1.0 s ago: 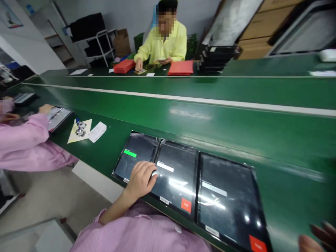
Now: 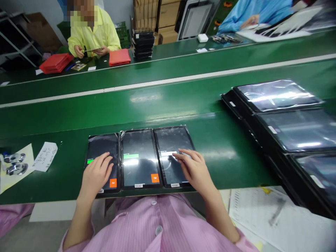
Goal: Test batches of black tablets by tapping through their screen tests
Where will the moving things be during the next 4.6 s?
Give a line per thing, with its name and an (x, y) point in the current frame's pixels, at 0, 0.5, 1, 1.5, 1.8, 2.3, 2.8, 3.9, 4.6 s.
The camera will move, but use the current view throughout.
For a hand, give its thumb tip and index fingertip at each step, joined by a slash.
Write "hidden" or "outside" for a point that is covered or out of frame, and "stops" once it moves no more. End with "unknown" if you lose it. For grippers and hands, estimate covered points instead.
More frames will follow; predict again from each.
left hand: (110, 163)/(112, 158) (115, 151)/(111, 147) (116, 151)/(112, 146) (105, 148)/(107, 143) (104, 145)/(107, 139) (103, 140)/(104, 134) (124, 129)/(120, 136) (156, 124)/(151, 130) (146, 132)/(153, 126)
right hand: (180, 160)/(173, 157) (162, 145)/(160, 139) (138, 146)/(140, 137) (171, 138)/(172, 131) (164, 146)/(165, 140) (169, 138)/(170, 128) unknown

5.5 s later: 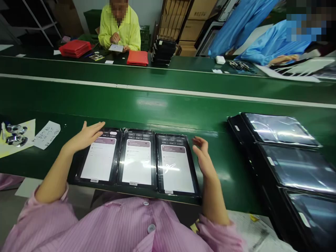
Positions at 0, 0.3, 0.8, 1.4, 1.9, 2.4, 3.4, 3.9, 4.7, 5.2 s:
left hand: (103, 132)/(106, 124) (88, 166)/(102, 161) (103, 162)/(108, 146) (102, 157)/(106, 147) (110, 150)/(114, 142) (107, 132)/(107, 117) (118, 133)/(121, 125) (125, 134)/(126, 128) (144, 144)/(151, 134) (145, 146)/(153, 144)
right hand: (192, 147)/(193, 138) (153, 188)/(152, 168) (154, 167)/(155, 153) (148, 170)/(151, 155) (186, 167)/(188, 158) (197, 146)/(192, 143) (189, 147)/(189, 144) (190, 146)/(190, 147) (189, 147)/(191, 152) (189, 149)/(190, 151)

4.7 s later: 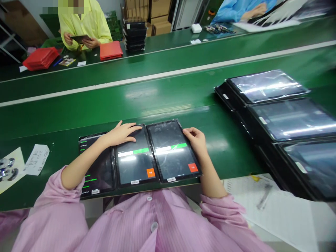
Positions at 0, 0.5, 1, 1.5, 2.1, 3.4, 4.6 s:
left hand: (137, 141)/(141, 129) (139, 142)/(146, 137) (139, 142)/(146, 135) (129, 139)/(132, 122) (102, 151)/(108, 144) (101, 150)/(108, 144) (101, 149)/(108, 132)
right hand: (182, 130)/(185, 134) (182, 132)/(184, 134) (182, 132)/(183, 131) (182, 132)/(182, 131) (181, 132)/(183, 131) (181, 132)/(183, 131) (166, 188)/(164, 176)

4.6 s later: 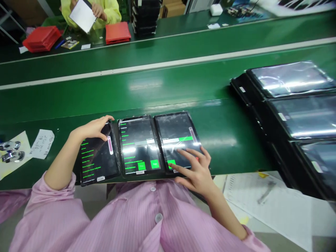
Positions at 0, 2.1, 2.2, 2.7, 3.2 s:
left hand: (106, 137)/(113, 121) (107, 142)/(115, 120) (107, 142)/(114, 121) (107, 138)/(121, 111) (147, 124)/(152, 120)

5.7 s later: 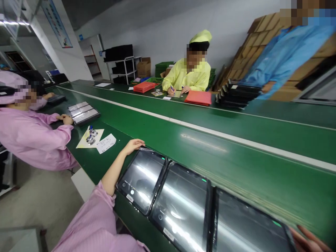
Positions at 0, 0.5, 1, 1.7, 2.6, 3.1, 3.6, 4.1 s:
black tablet: hidden outside outside outside outside outside (251, 233) (249, 240)

